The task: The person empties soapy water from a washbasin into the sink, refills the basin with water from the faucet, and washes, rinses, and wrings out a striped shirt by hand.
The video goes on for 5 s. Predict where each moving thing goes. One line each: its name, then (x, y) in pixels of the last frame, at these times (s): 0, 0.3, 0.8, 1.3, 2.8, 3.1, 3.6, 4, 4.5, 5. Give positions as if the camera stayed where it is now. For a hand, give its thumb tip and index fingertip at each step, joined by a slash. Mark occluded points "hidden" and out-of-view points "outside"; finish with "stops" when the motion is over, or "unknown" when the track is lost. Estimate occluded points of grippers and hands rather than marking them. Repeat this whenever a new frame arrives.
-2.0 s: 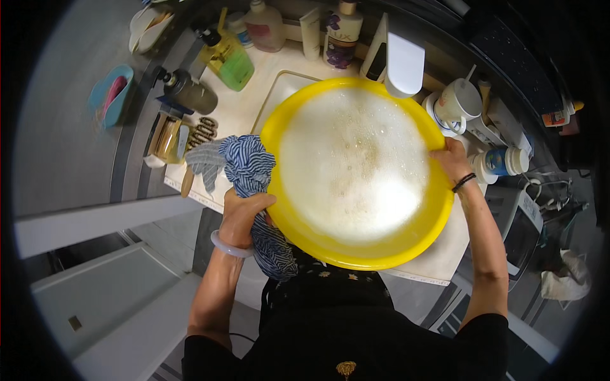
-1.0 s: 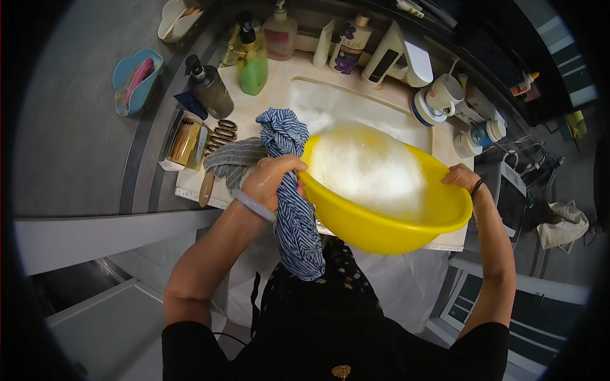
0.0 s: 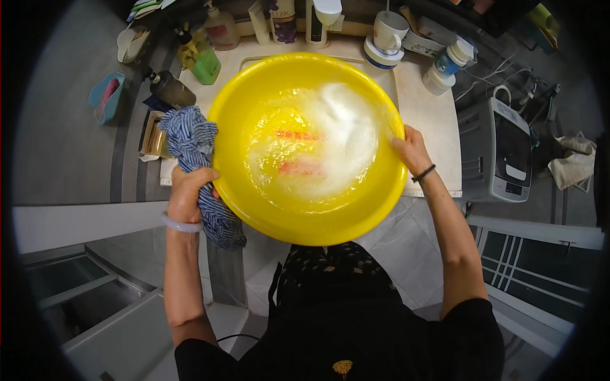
yellow plastic washbasin: (307, 150) (351, 151) (375, 144) (392, 100) (309, 98) stops
blue and white striped shirt: (200, 167) (247, 168) (271, 170) (309, 177) (236, 105) (217, 109) (242, 83) (271, 95) (282, 81) (293, 79)
left hand: (218, 170)/(221, 169) (257, 168)/(259, 171) (275, 149)/(281, 151) (321, 152)/(324, 150) (240, 111)/(232, 98) (220, 117)/(209, 105) (252, 71)/(252, 73) (269, 70)/(267, 74) (295, 78)/(284, 72) (297, 73)/(292, 71)
right hand: (395, 140)/(390, 134) (428, 139)/(423, 135) (450, 121)/(448, 121) (447, 17)/(445, 16) (382, 97)/(387, 99) (357, 60)/(367, 54) (334, 19)/(336, 21) (333, 26)/(332, 23) (334, 22)/(332, 21) (336, 10)/(338, 12)

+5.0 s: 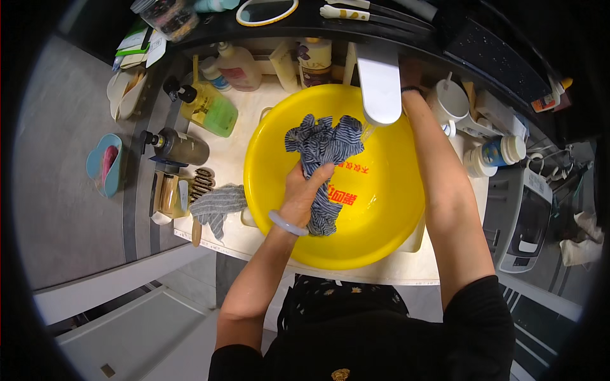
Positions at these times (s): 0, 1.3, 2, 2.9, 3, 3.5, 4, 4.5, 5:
faucet lever handle: hidden hidden hidden hidden hidden (393, 97) (391, 101) (389, 104) (387, 107)
left hand: (330, 165)/(324, 151) (258, 134)/(268, 132) (255, 158)/(252, 158) (253, 165)/(251, 165) (257, 167)/(252, 169) (244, 173)/(241, 160) (246, 173)/(247, 165) (210, 139)/(214, 125) (201, 108)/(203, 93)
right hand: (385, 56)/(386, 56) (416, 166)/(415, 154) (416, 161)/(420, 169) (409, 162)/(414, 171) (403, 164)/(408, 171) (388, 93)/(391, 94) (367, 97)/(374, 86) (387, 100)/(394, 92) (393, 108)/(400, 101)

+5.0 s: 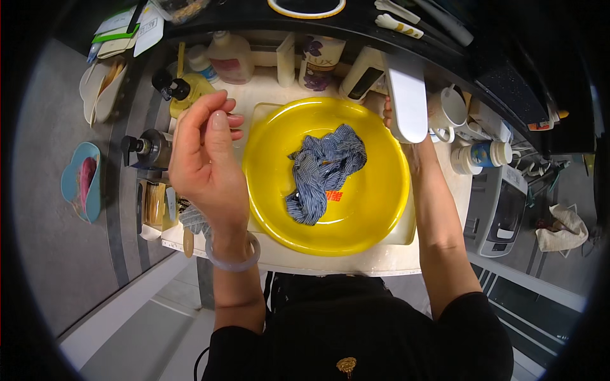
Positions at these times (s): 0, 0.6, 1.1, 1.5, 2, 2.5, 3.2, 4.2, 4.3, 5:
blue and white striped shirt: (322, 170) (322, 170) (318, 169) (331, 180) (323, 170) (325, 170) (333, 167) (313, 159) (317, 166) (356, 183)
left hand: (212, 112)/(214, 92) (240, 153)/(242, 131) (300, 181)/(297, 166) (317, 197)/(309, 172) (311, 195)/(304, 175) (311, 192)/(307, 177) (322, 174)/(305, 163) (261, 157)/(269, 140) (261, 156)/(270, 142) (221, 151)/(224, 149)
right hand: (389, 106)/(395, 98) (385, 106)/(392, 100) (335, 181)/(334, 146) (358, 179)/(356, 176) (384, 94)/(394, 74) (386, 86)/(393, 65) (382, 93)/(383, 93) (371, 169)/(373, 167) (381, 176)/(384, 176) (476, 156)/(472, 153)

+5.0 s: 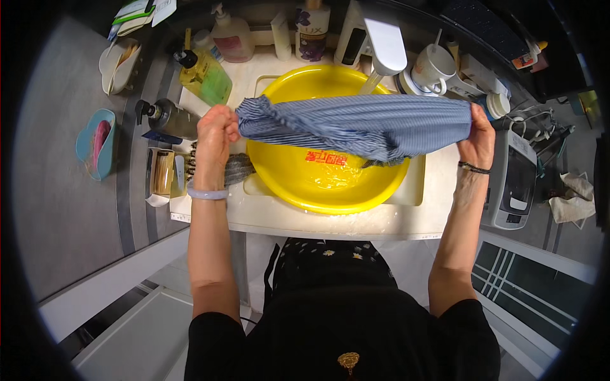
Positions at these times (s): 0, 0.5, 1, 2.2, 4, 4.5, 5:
blue and white striped shirt: (353, 126) (342, 136) (381, 117) (336, 131) (393, 77) (361, 133) (422, 103)
left hand: (228, 115)/(231, 112) (290, 146)/(292, 138) (347, 150)/(335, 117) (273, 89)/(279, 92) outside (262, 87)/(275, 76) outside
right hand: (471, 105)/(468, 102) (375, 156)/(378, 135) (436, 68)/(409, 65) (399, 112)/(392, 99) unknown

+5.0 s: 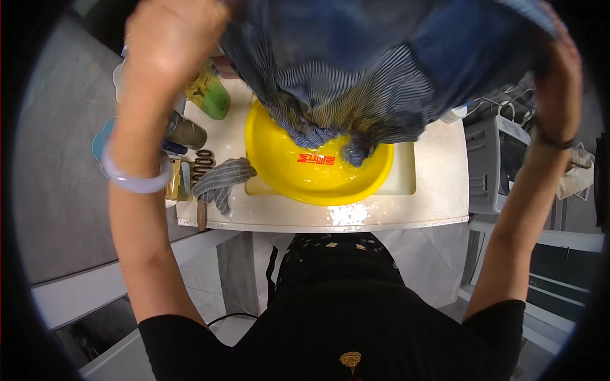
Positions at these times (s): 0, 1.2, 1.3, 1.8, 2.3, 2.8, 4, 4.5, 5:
blue and white striped shirt: (362, 71) (327, 117) (332, 128) (321, 137) (338, 125) (343, 118) (345, 135) stops
left hand: (202, 2)/outside (267, 112)/(275, 110) (282, 148)/(282, 141) (313, 113)/(311, 114) (375, 181)/(360, 146) (361, 144)/(356, 113) (368, 174)/(370, 159) (383, 135)/(382, 123) (363, 150)/(363, 146)
right hand: (539, 29)/(517, 2) (385, 96)/(382, 89) (380, 97)/(380, 90) (336, 132)/(329, 131) (331, 123)/(325, 118) (355, 105)/(349, 92) (357, 114)/(354, 106) (349, 111)/(346, 103) (349, 115)/(356, 103)

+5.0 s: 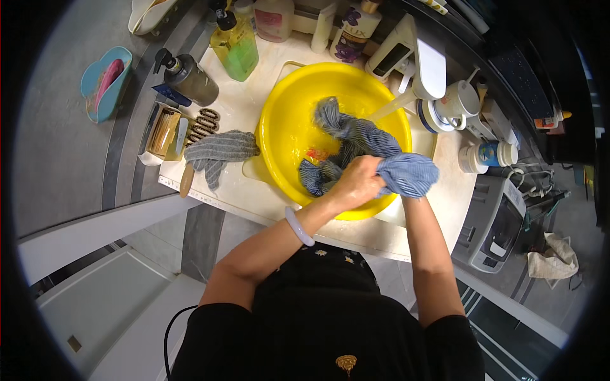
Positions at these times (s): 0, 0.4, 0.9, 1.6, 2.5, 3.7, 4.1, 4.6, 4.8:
blue and white striped shirt: (370, 150) (374, 143) (369, 164) (366, 149) (334, 137) (365, 140) (348, 136) (370, 135) (385, 132)
left hand: (387, 178)/(388, 172) (405, 164)/(413, 148) (407, 208)/(405, 203) (369, 161)/(370, 154) (307, 73)/(306, 67) (338, 125)/(338, 103) (350, 90)/(348, 87) (380, 173)/(385, 160) (429, 208)/(443, 190)
right hand: (386, 135)/(396, 125) (408, 140)/(407, 125) (394, 147)/(395, 126) (358, 149)/(355, 126) (423, 153)/(444, 122) (396, 128)/(388, 115) (411, 133)/(418, 121) unknown

